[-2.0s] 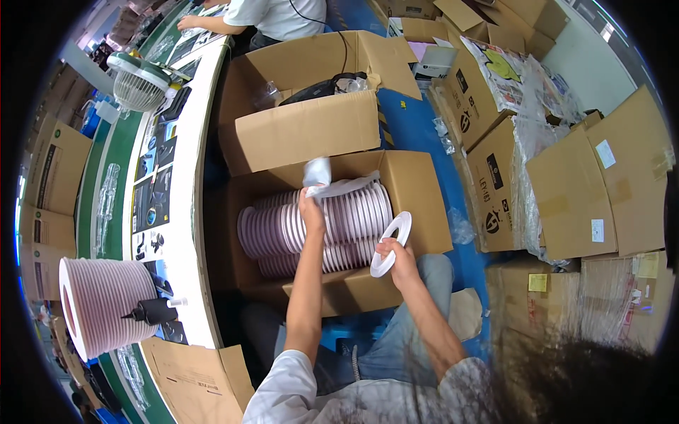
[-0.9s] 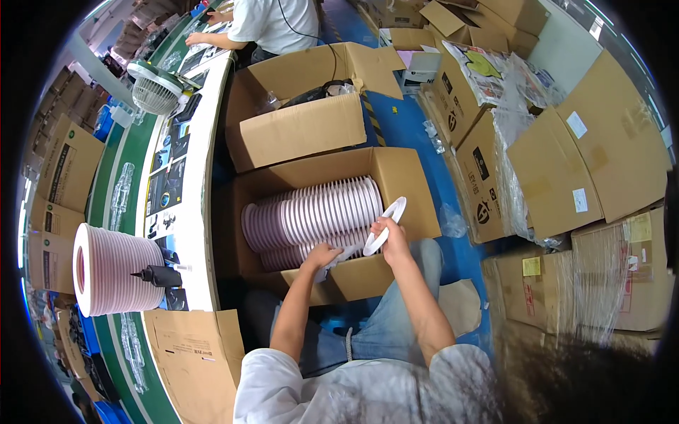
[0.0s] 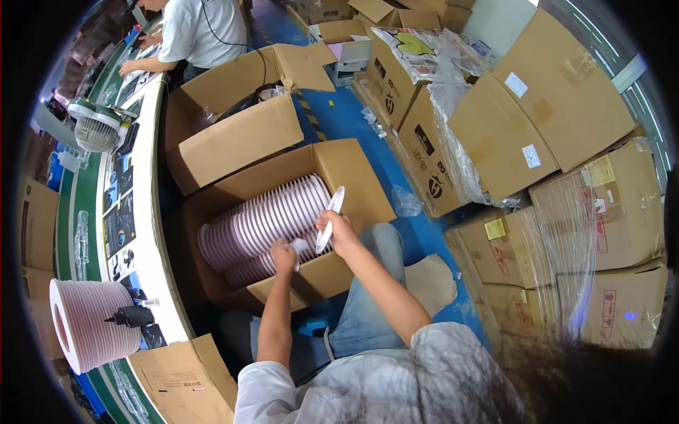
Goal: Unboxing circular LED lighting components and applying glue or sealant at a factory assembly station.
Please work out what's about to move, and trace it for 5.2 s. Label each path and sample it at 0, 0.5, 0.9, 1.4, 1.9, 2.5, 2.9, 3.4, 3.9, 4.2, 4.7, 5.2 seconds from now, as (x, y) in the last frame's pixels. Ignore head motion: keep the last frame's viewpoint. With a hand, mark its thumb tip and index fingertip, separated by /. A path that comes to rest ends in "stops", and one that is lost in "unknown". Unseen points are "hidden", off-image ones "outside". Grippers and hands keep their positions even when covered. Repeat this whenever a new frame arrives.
white flat LED ring: (330, 219) (329, 219) (327, 221) (329, 220) (338, 214) (338, 214) (345, 214) (346, 212) (324, 199) (310, 208) (305, 219) (300, 222)
white flat LED ring: hidden hidden hidden hidden hidden hidden hidden hidden hidden hidden (267, 230) (257, 242)
left hand: (287, 246)/(285, 243) (302, 257)/(298, 260) (289, 240)/(290, 249) (287, 248)/(282, 246) (305, 253)/(295, 247) (303, 252)/(304, 246) (268, 234)/(274, 241) (225, 178)/(231, 167) (311, 212)/(311, 205) (320, 238)/(311, 213) (243, 235)/(254, 230) (250, 244)/(244, 230)
right hand: (323, 212)/(320, 214) (324, 210)/(321, 213) (323, 213)/(320, 215) (326, 210)/(324, 212) (337, 202)/(336, 205) (337, 202)/(337, 205) (344, 203)/(343, 204) (346, 202)/(343, 204) (325, 198)/(318, 195) (314, 205)/(303, 206) (307, 204)/(298, 211) (306, 214)/(298, 218)

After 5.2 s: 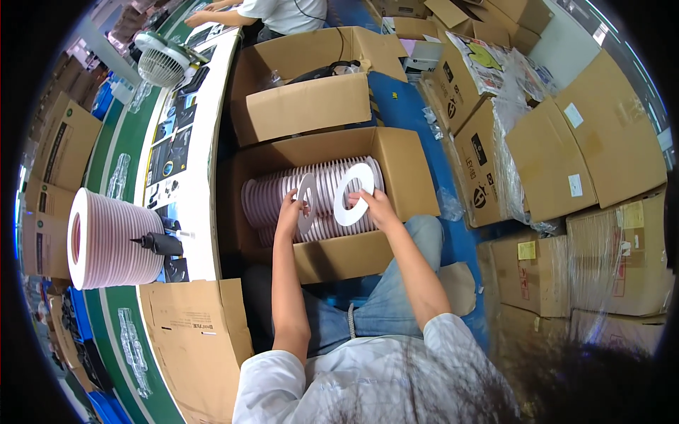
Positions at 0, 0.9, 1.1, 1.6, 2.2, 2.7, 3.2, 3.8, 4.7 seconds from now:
white flat LED ring: (354, 194) (359, 193) (376, 163) (356, 187) (327, 188) (345, 169) (342, 191) (352, 190) (367, 180)
white flat LED ring: (307, 204) (316, 200) (317, 194) (320, 193) (311, 202) (308, 186) (306, 168) (321, 185) hidden
left hand: (300, 204)/(296, 190) (311, 199)/(314, 197) (316, 205)/(310, 206) (315, 202)/(310, 201) (310, 202)/(303, 201) (303, 199)/(296, 198) (317, 192)/(314, 187) (318, 199)/(313, 200) (337, 190)/(347, 184)
right hand: (363, 187)/(353, 190) (356, 188)/(357, 193) (372, 174)/(376, 180) (352, 191)/(357, 189) (337, 206)/(337, 195) (337, 199)/(341, 191) (344, 208)/(347, 209) (345, 203)/(348, 204) (387, 183)/(399, 166)

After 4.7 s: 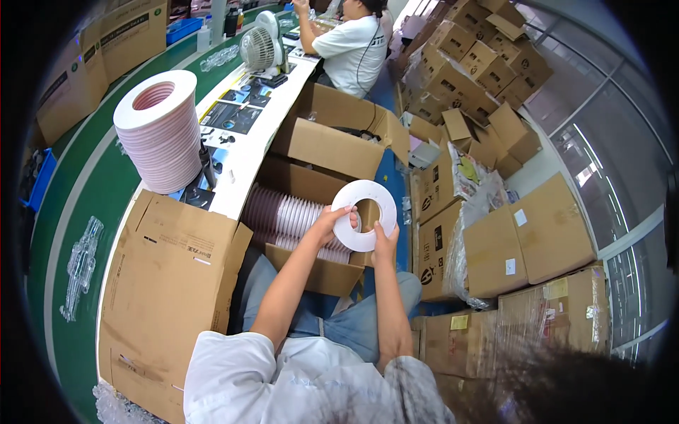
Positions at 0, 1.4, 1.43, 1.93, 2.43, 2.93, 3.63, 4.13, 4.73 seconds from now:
white flat LED ring: (364, 215) (218, 206) (205, 210) (138, 274) (144, 295) stops
white flat LED ring: (155, 98) (155, 98) (155, 98) (155, 98) (155, 98) (158, 89) (162, 93) (138, 105) (134, 262)
left hand: (349, 207)/(354, 209) (220, 197)/(183, 162) (200, 207)/(165, 174) (115, 264)/(107, 242) (115, 184)/(105, 153) (166, 112)/(153, 99) (181, 114)/(155, 100) (131, 153)/(127, 124) (116, 301)/(120, 283)
right hand: (378, 221)/(389, 215) (233, 189)/(243, 173) (220, 193)/(230, 177) (175, 246)/(176, 239) (201, 249)/(199, 242) (201, 255)/(198, 248) (199, 256)/(198, 250) (201, 259)/(198, 252) (167, 223)/(154, 228)

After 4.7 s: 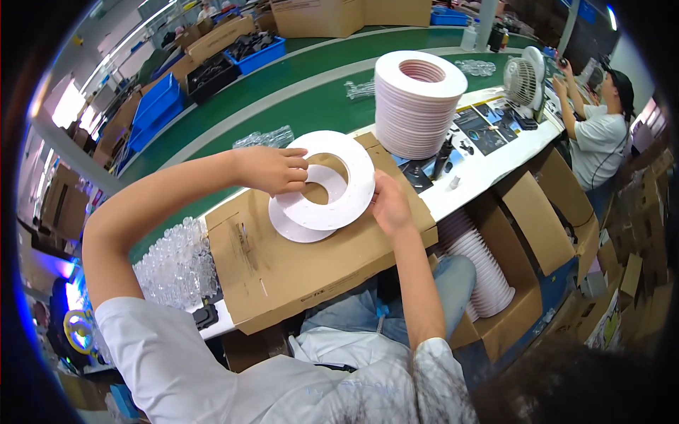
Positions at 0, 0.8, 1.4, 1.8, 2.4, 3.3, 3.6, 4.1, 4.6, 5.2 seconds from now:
white flat LED ring: (325, 180) (312, 198) (317, 183) (315, 183) (313, 183) (302, 196) (299, 206) (311, 202) stops
black glue bottle: (441, 159) (441, 159) (441, 159) (441, 159) (441, 159) (441, 159) (441, 159) (441, 159) (441, 159) (425, 153)
left hand: (281, 191)/(298, 183) (292, 190)/(294, 187) (303, 183)/(284, 175) (306, 191)/(288, 183) (299, 189)/(291, 179) (289, 184)/(283, 181) (297, 165)/(287, 165) (316, 189)/(318, 163) (307, 179)/(314, 164) (300, 181)/(307, 164)
right hand: (377, 176)/(362, 170) (314, 241)/(317, 214) (317, 219)/(329, 199) (315, 219)/(329, 198) (317, 217)/(329, 197) (305, 240)/(318, 216) (304, 251)/(311, 227) (309, 246)/(315, 225) (426, 176)/(449, 165) (434, 147)/(435, 135)

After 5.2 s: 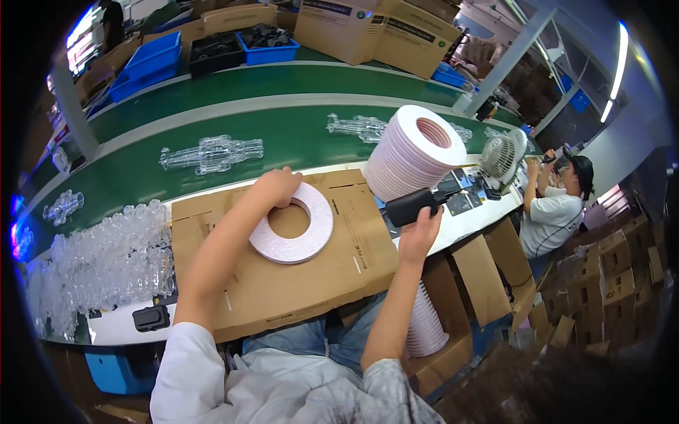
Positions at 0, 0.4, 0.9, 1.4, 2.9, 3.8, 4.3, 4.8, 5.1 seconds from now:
white flat LED ring: (291, 222) (275, 224) (274, 229) (275, 231) (285, 240) stops
black glue bottle: (415, 207) (340, 149) (352, 164) (336, 175) (346, 189) (350, 192) (338, 190) stops
left hand: (279, 197)/(289, 182) (260, 202)/(271, 187) (265, 208)/(276, 191) (266, 208)/(277, 191) (279, 211)/(288, 201) stops
right hand: (424, 204)/(425, 192) (340, 168)/(343, 150) (369, 164)/(357, 161) (357, 161)/(334, 162) (366, 176)/(348, 169) (354, 183)/(352, 173) (334, 185)/(331, 169) stops

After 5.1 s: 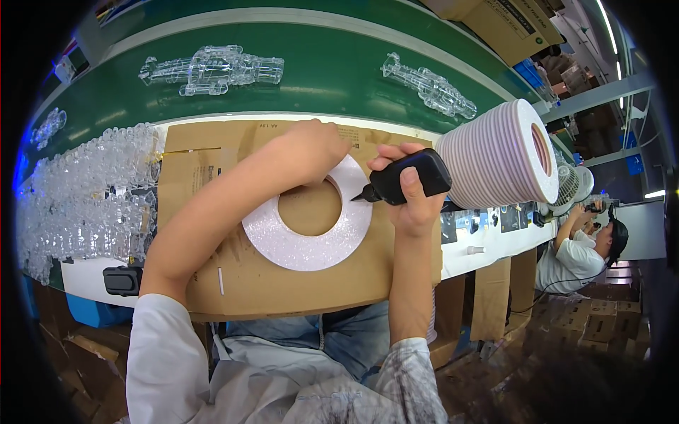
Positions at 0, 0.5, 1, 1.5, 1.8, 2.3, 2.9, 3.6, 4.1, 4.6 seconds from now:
white flat LED ring: (308, 209) (307, 209) (306, 207) (297, 193) stops
black glue bottle: (407, 179) (407, 180) (416, 178) (414, 163) (405, 173) (403, 178) (401, 177) (420, 179) (416, 177) (423, 173)
left hand: (309, 170)/(330, 155) (307, 168)/(329, 155) (304, 169)/(326, 155) (291, 158)/(315, 140) stops
right hand: (408, 172)/(404, 144) (408, 173)/(405, 145) (430, 168)/(420, 137) (455, 161)/(421, 138) (409, 163)/(394, 153) (405, 168)/(393, 162) (397, 169)/(396, 159) (419, 171)/(419, 161) (413, 167)/(409, 162) (420, 163)/(423, 157)

